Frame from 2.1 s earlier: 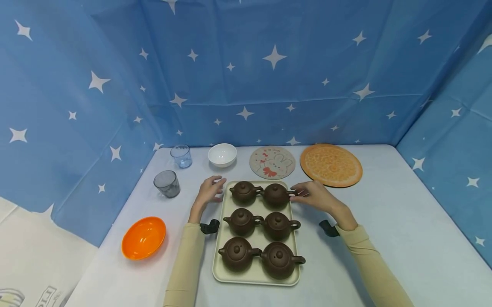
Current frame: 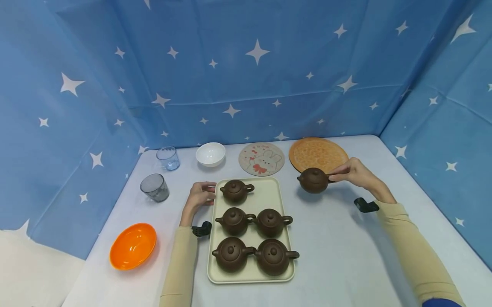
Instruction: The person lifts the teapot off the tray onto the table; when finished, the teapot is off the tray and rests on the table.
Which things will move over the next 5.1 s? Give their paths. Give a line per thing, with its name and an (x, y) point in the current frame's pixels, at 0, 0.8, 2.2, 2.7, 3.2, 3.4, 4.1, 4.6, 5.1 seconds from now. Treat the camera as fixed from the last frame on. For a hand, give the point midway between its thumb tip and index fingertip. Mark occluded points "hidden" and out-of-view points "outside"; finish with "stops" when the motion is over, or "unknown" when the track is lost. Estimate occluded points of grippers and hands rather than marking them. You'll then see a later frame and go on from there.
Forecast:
small brown clay teapot: (314, 180) (346, 186) stops
small brown clay teapot: (234, 191) (234, 191) (234, 191) (234, 191) (235, 192) (235, 192) (239, 188) (261, 180) (286, 179)
right hand: (333, 177) (367, 185) (273, 177) (256, 184) (251, 189) (250, 190) (255, 184) (278, 176) (303, 176)

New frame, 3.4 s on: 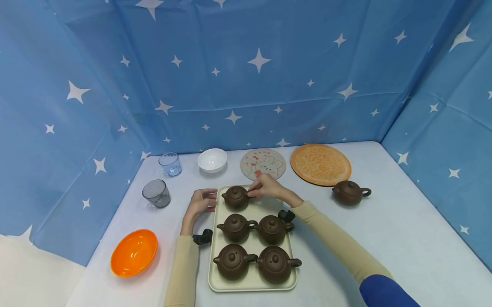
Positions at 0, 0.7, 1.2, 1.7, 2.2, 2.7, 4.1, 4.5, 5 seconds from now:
small brown clay teapot: (236, 197) (241, 193) (262, 185) (287, 184) (294, 187) stops
right hand: (251, 195) (256, 189) (280, 181) (304, 182) (312, 184) (313, 186) (297, 197) (294, 220) (291, 229)

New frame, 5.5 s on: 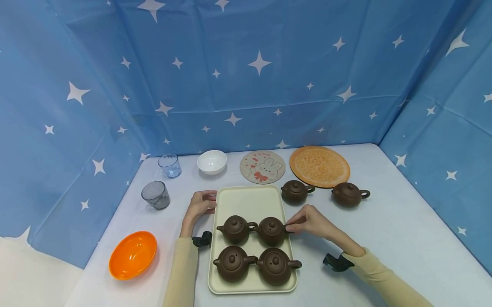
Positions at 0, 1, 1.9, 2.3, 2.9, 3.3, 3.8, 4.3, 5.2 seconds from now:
brown clay teapot: (271, 230) (298, 222) (354, 223) stops
right hand: (290, 229) (319, 218) (377, 220) (378, 219) (378, 219) (371, 211) (317, 202) (268, 212) (252, 228)

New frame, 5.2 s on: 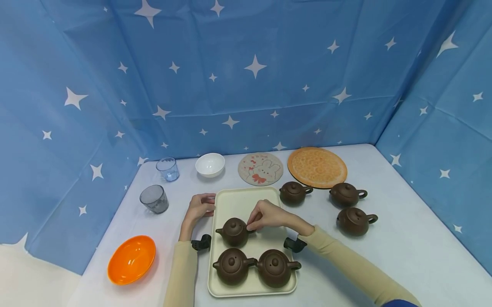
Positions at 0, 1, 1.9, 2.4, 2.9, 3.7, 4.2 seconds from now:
brown clay teapot: (234, 231) (235, 233) (274, 216) (296, 218) stops
right hand: (251, 229) (251, 229) (292, 213) (315, 215) (318, 215) (317, 214) (313, 206)

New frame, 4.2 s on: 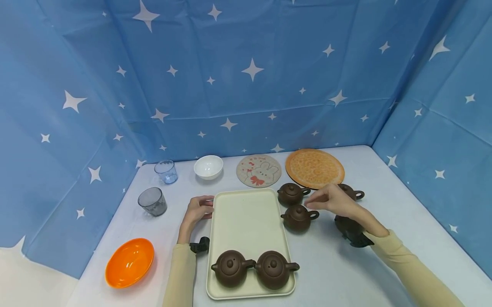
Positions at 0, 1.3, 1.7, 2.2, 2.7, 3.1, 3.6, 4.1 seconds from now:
large brown clay teapot: (272, 269) (272, 269) (272, 269) (272, 269) (274, 270) (277, 269) (307, 261) (341, 262)
right hand: (311, 207) (293, 263) (293, 268) (294, 269) (294, 269) (297, 266) (328, 255) (363, 255)

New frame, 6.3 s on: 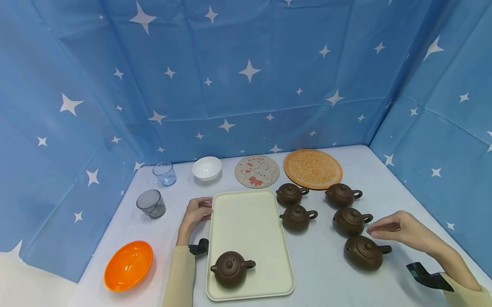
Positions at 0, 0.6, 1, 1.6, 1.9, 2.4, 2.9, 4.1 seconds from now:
large brown clay teapot: (231, 269) (231, 269) (231, 269) (231, 269) (230, 269) (230, 270) (232, 271) (301, 249)
right hand: (376, 234) (306, 235) (271, 253) (251, 266) (248, 267) (248, 267) (250, 266) (321, 244)

